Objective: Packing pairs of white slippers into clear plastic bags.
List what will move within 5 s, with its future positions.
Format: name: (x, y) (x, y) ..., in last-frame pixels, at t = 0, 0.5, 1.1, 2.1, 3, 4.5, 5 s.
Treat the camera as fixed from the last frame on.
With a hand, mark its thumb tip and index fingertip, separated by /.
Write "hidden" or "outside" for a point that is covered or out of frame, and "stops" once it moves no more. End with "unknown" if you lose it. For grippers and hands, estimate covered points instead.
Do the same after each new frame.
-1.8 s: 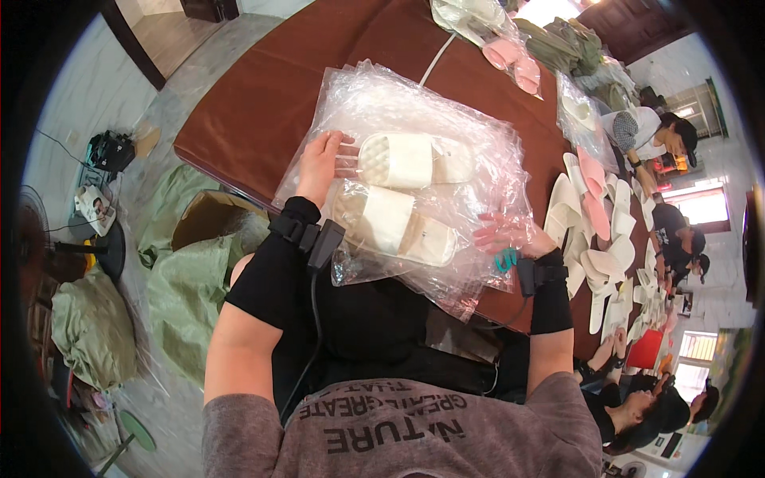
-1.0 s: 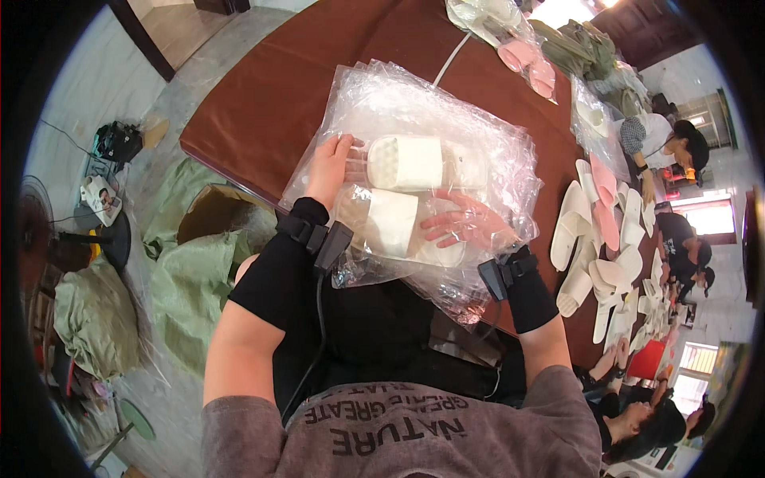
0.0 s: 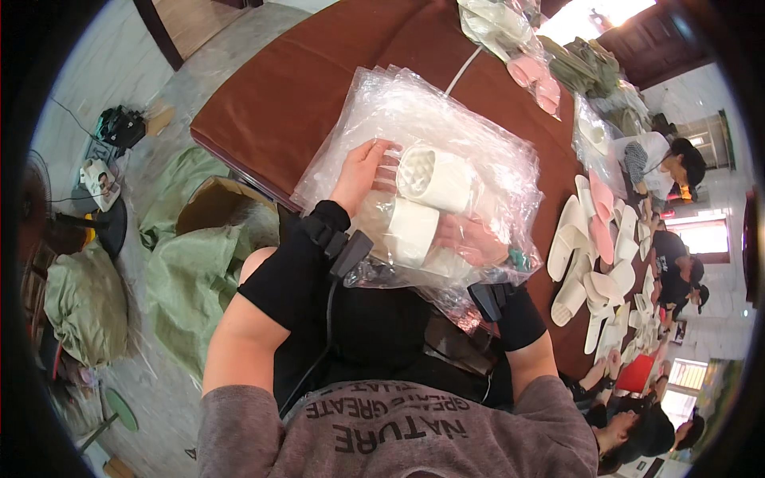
white slipper: (445, 185) (503, 167) (500, 175) (594, 241) (648, 272) (429, 169) (429, 169)
white slipper: (412, 232) (448, 195) (445, 223) (545, 237) (593, 235) (416, 229) (421, 231)
clear plastic bag: (436, 221) (469, 220) (450, 215) (416, 166) (422, 181) (423, 191) (423, 191)
left hand: (383, 143)/(397, 149) (434, 182)/(434, 166) (399, 150)/(407, 149) (372, 140)/(369, 99) (335, 143)/(333, 124) (427, 233)/(434, 215) (432, 220)/(432, 220)
right hand: (452, 221)/(441, 206) (470, 201)/(477, 171) (470, 228)/(473, 202) (564, 235)/(572, 227) (625, 261)/(626, 252) (513, 236)/(517, 233) (505, 263)/(519, 253)

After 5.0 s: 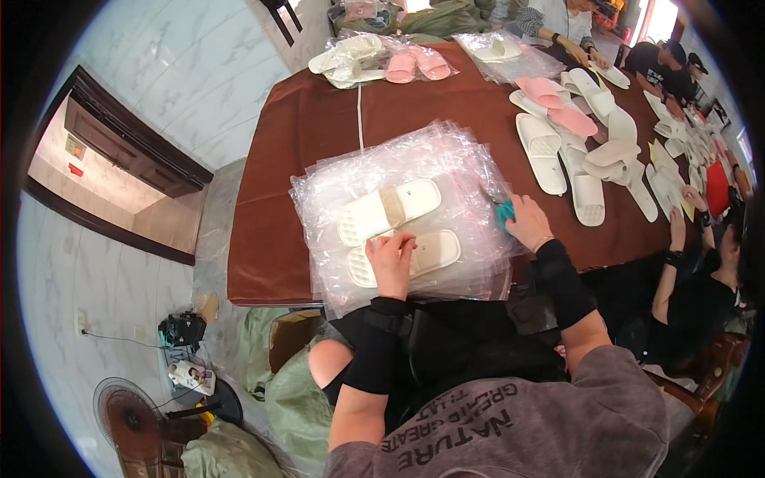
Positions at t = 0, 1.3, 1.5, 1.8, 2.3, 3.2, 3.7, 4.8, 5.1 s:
white slipper: (388, 209) (388, 209) (388, 209) (388, 209) (385, 211) (390, 216) (498, 109) hidden hidden
white slipper: (409, 256) (366, 277) (357, 284) (348, 294) (322, 294) (377, 207) (505, 134) hidden hidden
teal-handled scissors: (502, 209) (488, 205) stops
thin plastic tie: hidden (346, 325) (270, 326) hidden hidden hidden hidden hidden hidden
green woven sack: (290, 406) (290, 406) (290, 406) (290, 406) (290, 406) (290, 406) hidden (332, 411) (354, 387)
left hand: (412, 241)/(413, 242) (256, 282)/(260, 270) (216, 332)/(216, 323) (241, 353)/(240, 349) (339, 249)/(331, 228) (372, 262)/(347, 221) (362, 261)/(336, 221) (362, 408)/(361, 406) (354, 413)/(354, 415)
right hand: (509, 218)/(513, 200) (476, 199)/(478, 191) (428, 222)/(429, 220) (400, 238)/(408, 228) (427, 240)/(423, 222) (415, 216)/(412, 211) (532, 150)/(531, 140) (415, 238)/(403, 217) (425, 225)/(413, 202)

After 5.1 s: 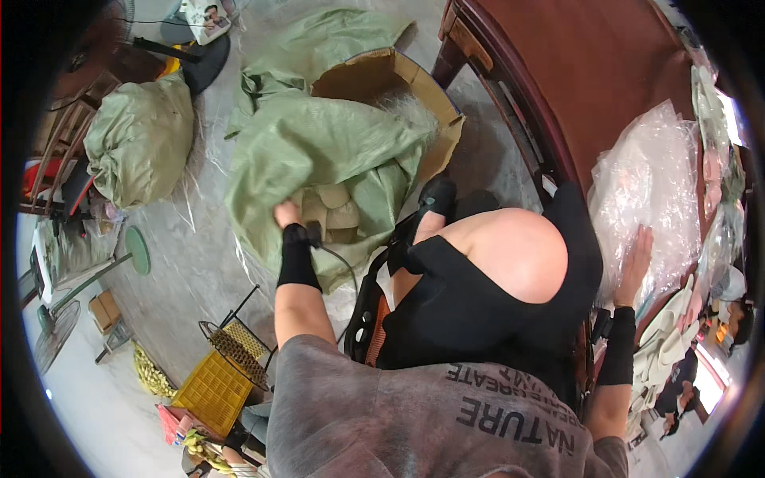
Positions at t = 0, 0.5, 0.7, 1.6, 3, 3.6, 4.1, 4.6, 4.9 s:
white slipper: hidden hidden hidden (555, 159) (642, 176) stops
white slipper: hidden hidden hidden (646, 194) (624, 227) stops
clear plastic bag: hidden hidden hidden (592, 112) (619, 208) (616, 197) (620, 202) (606, 195) (613, 198)
green woven sack: (317, 179) (289, 190) (282, 192) (398, 311) stops
left hand: (291, 207)/(288, 207) (286, 207)/(269, 211) (268, 207)/(256, 200) (273, 34)/outside (601, 141)/(606, 113) (604, 145)/(611, 120) stops
right hand: (630, 250)/(641, 226) (628, 247)/(636, 224) (627, 243)/(636, 219) (603, 223)/(621, 204) (657, 270)/(652, 265) (654, 253)/(658, 252) (652, 263)/(648, 259) (639, 227)/(634, 227) (638, 215)/(627, 221)

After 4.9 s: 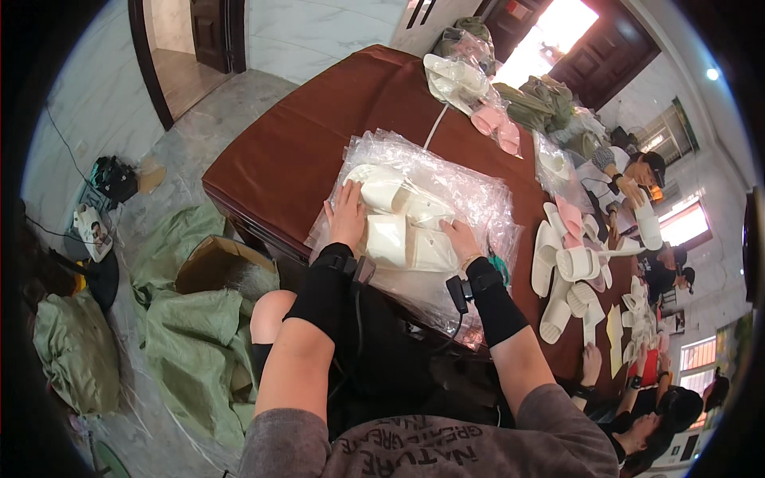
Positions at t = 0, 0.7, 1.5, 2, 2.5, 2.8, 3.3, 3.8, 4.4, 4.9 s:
white slipper: (403, 197) (563, 237) (433, 218) (434, 217) (426, 214) stops
white slipper: (409, 244) (545, 256) (413, 265) (414, 275) (420, 262) stops
teal-handled scissors: (498, 265) (498, 265) (498, 265) (498, 265) (498, 265) (492, 266) (493, 267) (505, 255) (425, 219) (494, 279)
thin plastic tie: hidden hidden hidden hidden hidden hidden hidden hidden (390, 202) (274, 201)
right hand: (442, 220)/(445, 231) (577, 261)/(573, 271) (463, 246)/(467, 256) (461, 244)/(465, 253) (466, 243)/(469, 252) (493, 264)/(499, 260) (489, 278)/(501, 260) (495, 269)/(509, 251) (426, 232)/(433, 210) (494, 280)/(501, 266)

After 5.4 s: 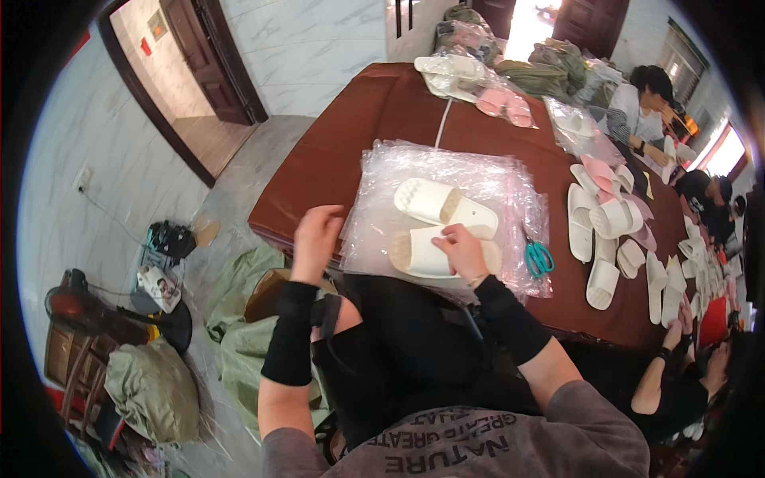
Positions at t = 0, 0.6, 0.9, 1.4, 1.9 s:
white slipper: (446, 207) (447, 210) (437, 207) (454, 198) (610, 188)
white slipper: (440, 253) (506, 247) (492, 234) (480, 228) (612, 231)
left hand: (336, 222)/(336, 210) (403, 219)/(402, 198) (399, 216)/(398, 195) (400, 200)/(403, 179) (418, 212)/(422, 191)
right hand: (442, 240)/(449, 235) (505, 252)/(498, 243) (486, 253)/(486, 239) (479, 244)/(484, 234) (614, 232)/(616, 224)

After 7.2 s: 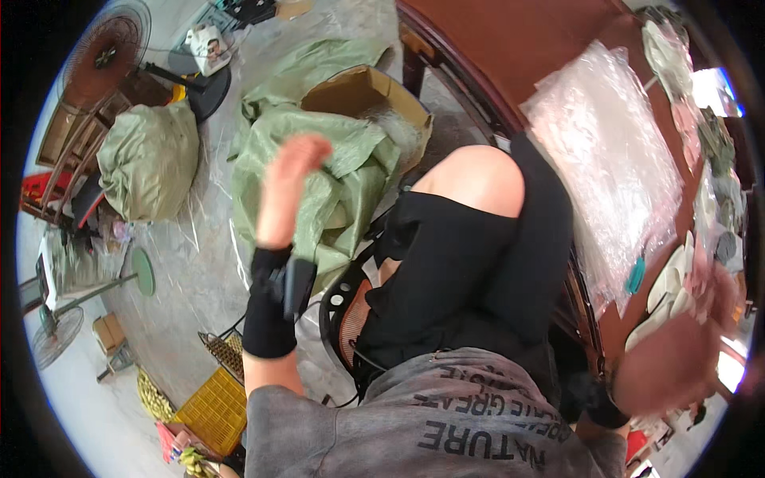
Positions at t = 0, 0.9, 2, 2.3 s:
clear plastic bag: (604, 173) (604, 173) (661, 212) (619, 197)
green woven sack: (313, 191) (311, 206) (294, 177) (294, 177)
left hand: (310, 147)/(326, 146) (310, 229)/(299, 230) (293, 208)/(293, 206) (335, 88)/(348, 80)
right hand: (674, 352)/(697, 322) (476, 235)/(466, 235) (671, 259)/(675, 254) (590, 233)/(587, 219)

